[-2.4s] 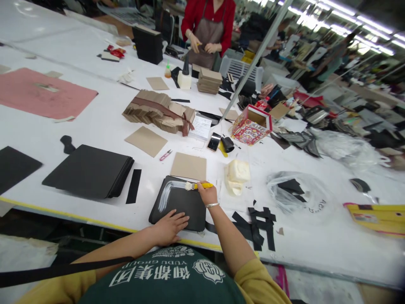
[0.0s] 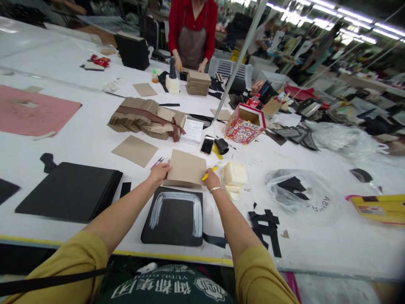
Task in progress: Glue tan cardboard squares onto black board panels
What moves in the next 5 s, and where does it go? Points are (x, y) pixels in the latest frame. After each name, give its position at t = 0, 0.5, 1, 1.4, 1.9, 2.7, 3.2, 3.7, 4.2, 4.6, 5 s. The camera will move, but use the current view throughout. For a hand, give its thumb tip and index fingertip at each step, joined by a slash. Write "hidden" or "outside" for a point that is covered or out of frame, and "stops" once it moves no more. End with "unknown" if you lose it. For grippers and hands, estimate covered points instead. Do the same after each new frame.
yellow-handled glue brush: (208, 174) (210, 218) (206, 218) (206, 216) (205, 215) (204, 213) (191, 205) (179, 194) (203, 200) (230, 215) (221, 234)
tan cardboard square: (187, 169) (176, 214) stops
black strip: (215, 241) (215, 241) (215, 241) (215, 241) (215, 241) (215, 241) (215, 241) (215, 241) (215, 241) (215, 241) (208, 229)
left hand: (173, 167)/(173, 167) (154, 210)/(149, 219) (152, 209)/(148, 217) (153, 210)/(148, 217) (154, 211)/(149, 217) (152, 211)/(146, 215) (173, 222)/(177, 206) (174, 228)/(179, 217) (172, 227)/(179, 216) (173, 228)/(179, 218) (176, 228)/(181, 215)
right hand: (204, 176)/(206, 174) (203, 217)/(204, 218) (201, 216)/(201, 218) (200, 216)/(201, 216) (201, 216)/(201, 215) (199, 215)/(201, 213) (186, 209)/(182, 206) (177, 190)/(176, 192) (201, 196)/(200, 200) (227, 214)/(224, 209) (215, 245)/(213, 240)

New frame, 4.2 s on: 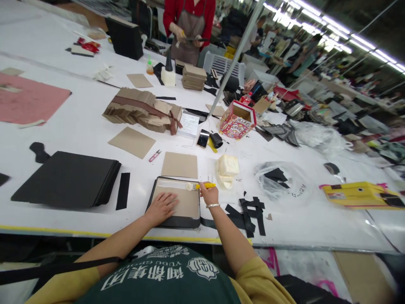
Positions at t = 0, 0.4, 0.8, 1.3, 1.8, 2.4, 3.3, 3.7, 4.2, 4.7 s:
yellow-handled glue brush: (202, 186) (227, 197) (218, 215) (213, 211) (206, 188) (203, 182) (190, 184) (201, 190) (199, 192) (201, 197)
black strip: (208, 223) (208, 223) (206, 212) (196, 220) (180, 191) (180, 184) stops
black board panel: (65, 178) (65, 178) (65, 178) (65, 178) (65, 178) (65, 178) (65, 178) (65, 178) (73, 178) (95, 173)
left hand: (175, 211)/(180, 201) (175, 212)/(180, 202) (178, 211)/(182, 200) (188, 213)/(190, 216) (164, 188)/(161, 193) (162, 182)/(158, 188) (175, 194)/(176, 182) (165, 199)/(165, 183) (55, 180)/(17, 179) (57, 182)/(61, 173)
right hand: (201, 183)/(199, 186) (224, 196)/(221, 193) (213, 224)/(211, 220) (210, 224)/(208, 216) (200, 191)/(202, 188) (197, 185)/(198, 182) (188, 190)/(185, 186) (202, 197)/(196, 193) (192, 196)/(193, 188) (191, 198)/(194, 190)

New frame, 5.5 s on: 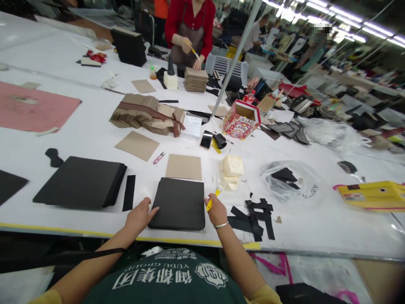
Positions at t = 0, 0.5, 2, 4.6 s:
yellow-handled glue brush: (212, 201) (178, 194) (210, 215) (196, 153)
left hand: (156, 207)/(151, 204) (178, 242)/(189, 223) (178, 240)/(189, 223) (200, 175)/(199, 174)
right hand: (206, 199)/(208, 196) (181, 190)/(177, 192) (209, 213)/(207, 217) (194, 152)/(193, 154)

